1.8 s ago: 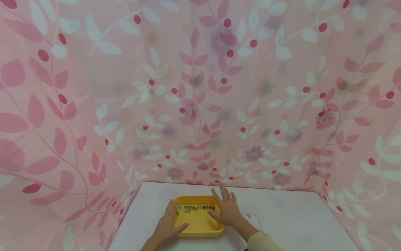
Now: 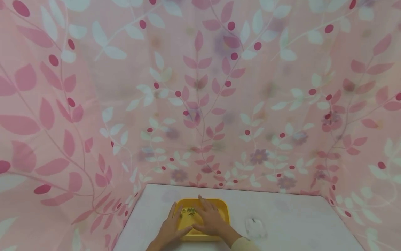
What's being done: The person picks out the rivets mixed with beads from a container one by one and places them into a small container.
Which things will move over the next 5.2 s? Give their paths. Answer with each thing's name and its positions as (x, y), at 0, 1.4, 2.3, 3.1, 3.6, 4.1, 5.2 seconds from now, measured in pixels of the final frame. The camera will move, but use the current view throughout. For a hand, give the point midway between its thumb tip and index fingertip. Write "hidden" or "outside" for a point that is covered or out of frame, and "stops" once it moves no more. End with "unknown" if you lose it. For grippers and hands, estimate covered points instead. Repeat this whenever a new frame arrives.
small metal rivet: (192, 215) hidden (190, 215) (191, 219) (193, 220) (197, 218) (218, 207)
right hand: (191, 216) (188, 213) (188, 218) (191, 221) (192, 224) (196, 222) (217, 208)

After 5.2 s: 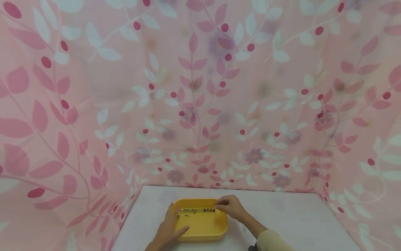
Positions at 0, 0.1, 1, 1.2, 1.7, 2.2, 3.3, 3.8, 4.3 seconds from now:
small metal rivet: (215, 206) (219, 207) (248, 212) (250, 213) (252, 214) (251, 215) hidden hidden hidden
right hand: (214, 207) (217, 207) (247, 212) (250, 213) (251, 215) (251, 215) (230, 196) (219, 196) (208, 198)

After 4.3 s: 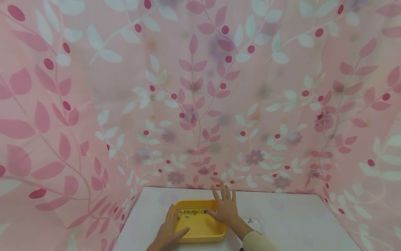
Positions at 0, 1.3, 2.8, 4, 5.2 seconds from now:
small metal rivet: (187, 217) (187, 217) (187, 217) (188, 222) (196, 217)
right hand: (208, 199) (190, 212) (186, 222) (186, 225) (194, 220)

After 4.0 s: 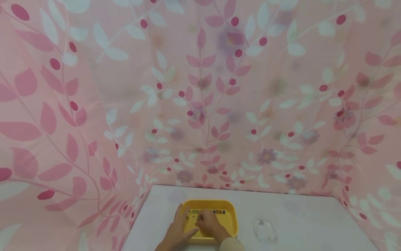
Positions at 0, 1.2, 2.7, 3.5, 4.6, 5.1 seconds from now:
small metal rivet: (196, 222) (204, 217) (207, 208) (215, 207) (245, 213) (262, 214)
right hand: (195, 225) (203, 220) (206, 208) (213, 208) (243, 213) (261, 213)

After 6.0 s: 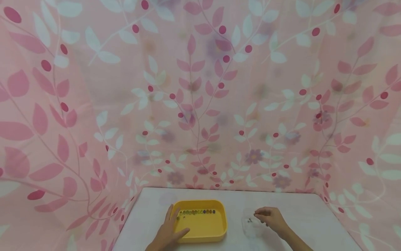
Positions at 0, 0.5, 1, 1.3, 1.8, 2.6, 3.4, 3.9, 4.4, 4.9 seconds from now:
right hand: (254, 215) (254, 217) (254, 218) (254, 219) (253, 220) (254, 220) (251, 207) (240, 207) (232, 205) (223, 204)

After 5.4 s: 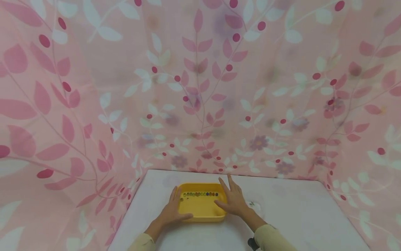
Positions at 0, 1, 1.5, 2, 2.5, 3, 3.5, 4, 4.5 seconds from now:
right hand: (216, 191) (196, 196) (196, 198) (195, 199) (195, 201) (197, 199) (195, 201) (193, 202) (191, 201)

